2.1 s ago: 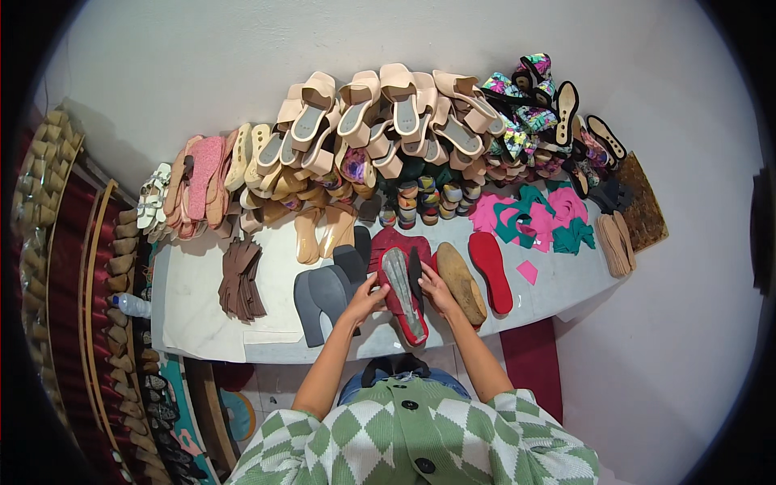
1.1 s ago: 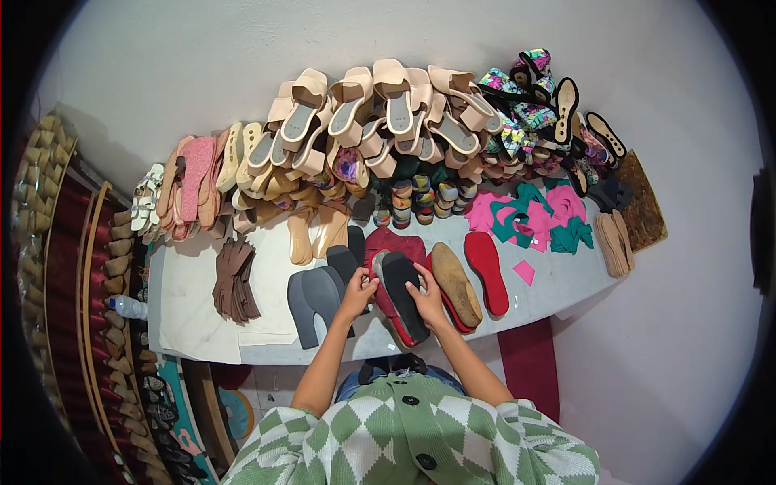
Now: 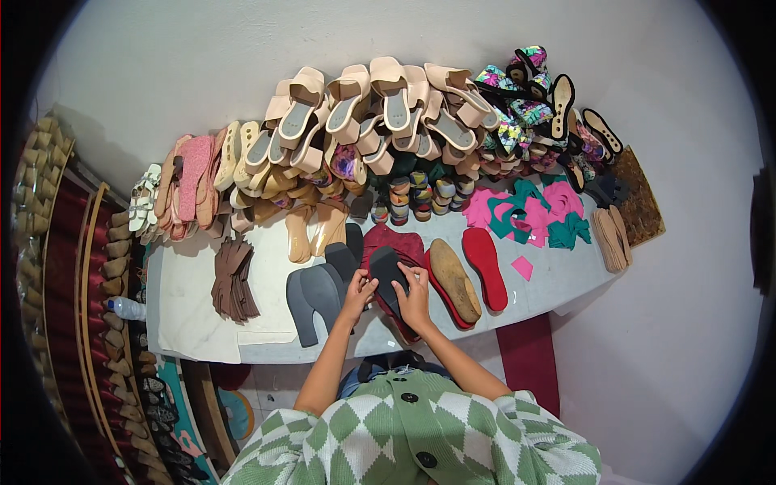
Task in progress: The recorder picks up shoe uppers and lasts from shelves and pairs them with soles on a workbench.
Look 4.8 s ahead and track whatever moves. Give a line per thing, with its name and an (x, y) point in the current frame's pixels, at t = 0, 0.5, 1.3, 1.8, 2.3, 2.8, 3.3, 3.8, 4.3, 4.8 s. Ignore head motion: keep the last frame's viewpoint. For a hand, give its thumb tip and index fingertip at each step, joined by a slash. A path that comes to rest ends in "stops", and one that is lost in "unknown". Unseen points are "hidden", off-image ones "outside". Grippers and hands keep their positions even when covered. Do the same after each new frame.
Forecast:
red slide sandal with maroon strap: (390, 310) (392, 307) (399, 309) (392, 309) (389, 309) (383, 308) (373, 310) (369, 306) (369, 309) (382, 303)
black outsole: (392, 287) (392, 293) (403, 297) (389, 289) (388, 286) (382, 286) (373, 285) (371, 285) (366, 286) (375, 285)
left hand: (374, 279)/(372, 278) (376, 283)/(370, 278) (385, 265)/(386, 270) (368, 259)/(369, 264) (369, 259)/(365, 265) (372, 261)/(360, 265) (362, 240)/(362, 255) (355, 245)/(356, 259) (350, 248)/(352, 262) (350, 255)/(352, 258)
right hand: (394, 285)/(401, 265) (390, 262)/(397, 254) (407, 238)/(409, 250) (401, 260)/(402, 263) (404, 273)/(404, 282) (397, 278)/(398, 289) (388, 282)/(393, 291) (386, 277)/(388, 288) (377, 275)/(383, 288) (379, 251)/(381, 269)

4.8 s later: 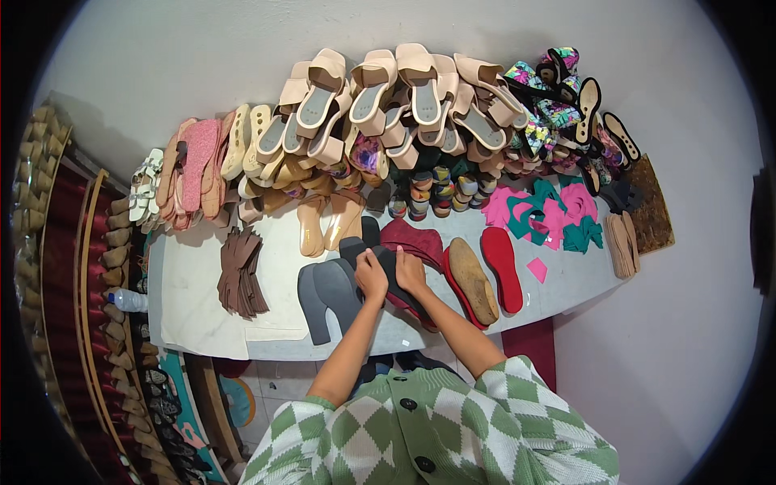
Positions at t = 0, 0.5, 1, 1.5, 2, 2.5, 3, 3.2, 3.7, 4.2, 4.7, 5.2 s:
red slide sandal with maroon strap: (399, 302) (398, 307) (388, 303) (390, 299) (374, 294) (374, 297) (374, 293) stops
black outsole: (393, 283) (395, 287) (391, 284) (387, 282) (368, 284) (365, 286) (366, 282) (367, 281) (370, 277) stops
multicolored block heel: (398, 207) (398, 207) (398, 207) (398, 207) (398, 207) (400, 202) (425, 259) (436, 275) (420, 285) stops
left hand: (368, 251)/(369, 253) (371, 249)/(371, 254) (374, 246)/(367, 254) (365, 259)/(367, 261) (329, 266)/(334, 265) (329, 274)/(331, 275) (330, 268)/(334, 267) (329, 265)/(332, 266) (328, 264)/(330, 265) (332, 260)/(334, 262) stops
right hand: (399, 247)/(399, 266) (409, 262)/(405, 275) (414, 286)/(417, 299) (421, 283)/(421, 287) (408, 237)/(405, 226) (389, 213)/(391, 198) (432, 254)/(420, 250) (435, 269)/(429, 266) (418, 278)/(417, 273) (416, 274)/(417, 267) (417, 275)/(425, 268) (422, 278)/(424, 270)

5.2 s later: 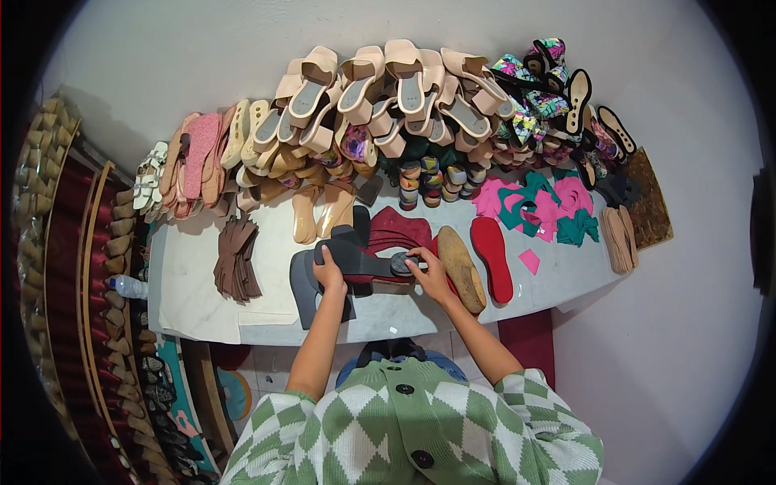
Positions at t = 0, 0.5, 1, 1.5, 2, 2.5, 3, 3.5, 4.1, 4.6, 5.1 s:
red slide sandal with maroon strap: (366, 278) (368, 279) (377, 277) (386, 287) (391, 282) (393, 293) (398, 287) (399, 293) stops
multicolored block heel: (404, 264) (405, 267) (422, 276) hidden hidden hidden hidden hidden hidden hidden hidden
wooden shoe last: hidden (384, 289) (396, 301) (407, 301) (415, 288) (415, 292) (417, 288) (418, 290) (416, 292) (417, 292) (410, 292)
left hand: (324, 246)/(324, 250) (324, 247)/(325, 249) (328, 254)/(339, 253) (365, 276)/(360, 275) (370, 271)/(351, 254) (401, 307)/(405, 273) (401, 291)/(408, 272) (403, 297)/(406, 274) (400, 297)/(403, 275) stops
right hand: (408, 265)/(410, 257) (400, 297)/(410, 257) (413, 308)/(424, 269) (435, 306)/(424, 307) (446, 289)/(431, 308) (441, 314)/(430, 320) (421, 317)/(443, 314) (424, 320)/(441, 300) (425, 318)/(439, 305) (424, 322)/(445, 297) (422, 314)/(430, 293)

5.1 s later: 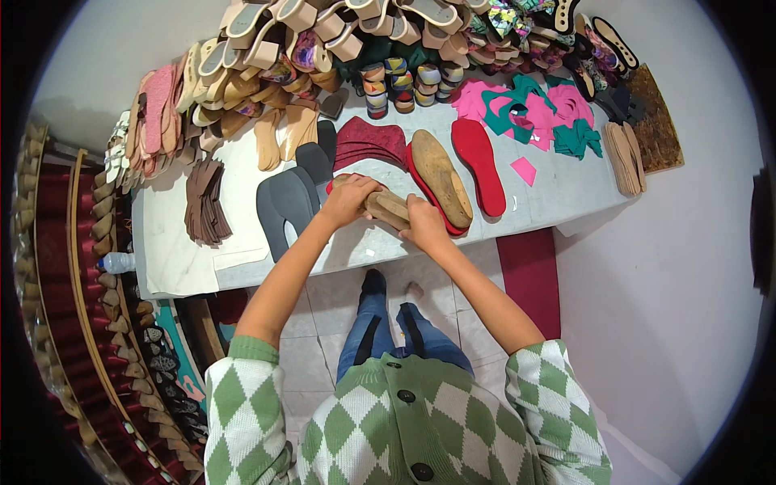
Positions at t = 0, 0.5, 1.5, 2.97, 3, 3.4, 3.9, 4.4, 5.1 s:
red slide sandal with maroon strap: (370, 210) (366, 208) (365, 202) (365, 194) (363, 195) (369, 194) (375, 200) stops
wooden shoe last: (387, 207) (387, 214) (385, 211) (389, 204) (388, 205) (412, 215) (471, 182) (479, 158) (483, 168)
left hand: (374, 219)/(380, 189) (370, 222)/(380, 197) (362, 212)/(379, 193) (344, 213)/(340, 194) (342, 212)/(340, 194) (339, 213)/(337, 190) (339, 216)/(333, 190) (353, 239)/(343, 217) (329, 218)/(326, 192)
right hand: (403, 232)/(410, 207) (408, 241)/(412, 215) (402, 246)/(407, 208) (407, 233)/(401, 197) (408, 233)/(402, 197) (438, 250)/(435, 214) (476, 227)/(498, 191) (480, 183)/(495, 159) (408, 241)/(416, 211)

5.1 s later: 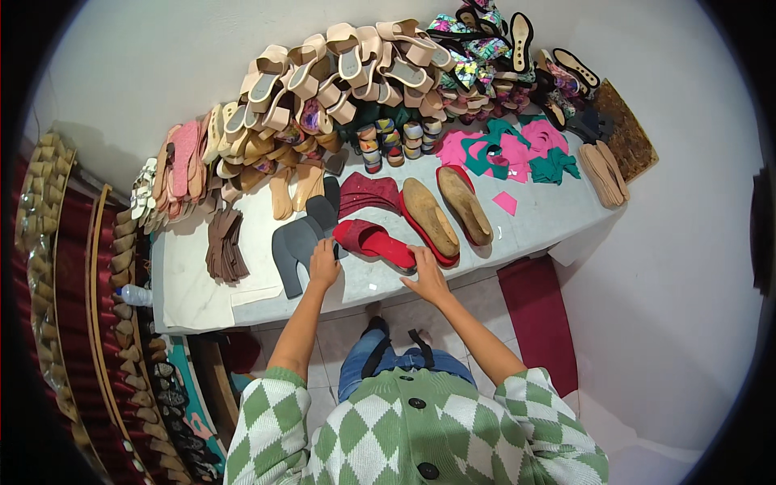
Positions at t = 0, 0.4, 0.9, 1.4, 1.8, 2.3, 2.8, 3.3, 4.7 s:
red slide sandal with maroon strap: (376, 244) (383, 248) (385, 258) (388, 257) (387, 257) (384, 248) (341, 281) (251, 346) (124, 384)
left hand: (337, 262)/(333, 239) (341, 255)/(340, 225) (351, 240)/(349, 233) (352, 234)/(350, 228) (351, 234)/(349, 229) (346, 229)/(347, 226) (289, 291)/(291, 286) (212, 385)/(216, 380) (108, 401)/(104, 400)
right hand: (406, 275)/(410, 248) (411, 277)/(414, 254) (411, 278)/(415, 258) (409, 279)/(414, 258) (406, 279)/(414, 259) (415, 275)/(419, 253) (382, 296)/(372, 275) (274, 353)/(256, 340) (125, 408)/(118, 396)

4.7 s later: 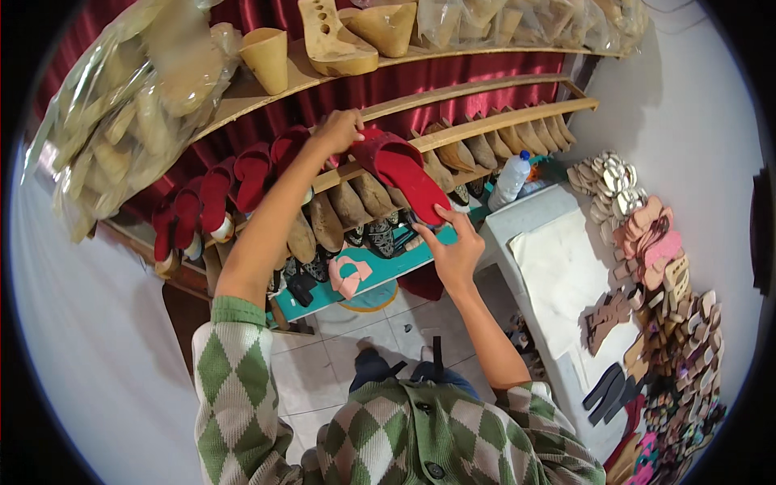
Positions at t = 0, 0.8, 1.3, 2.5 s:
red slide sandal with maroon strap: (400, 170) (347, 153) (340, 147) (343, 146)
multicolored block heel: (429, 222) (360, 196) (350, 186) (347, 180)
left hand: (360, 137)/(357, 127) (328, 123)/(330, 116) (322, 122)/(323, 117) (335, 121)/(330, 115)
right hand: (421, 227)/(441, 211) (332, 188)/(349, 176) (326, 179)/(341, 166) (348, 191)/(345, 160)

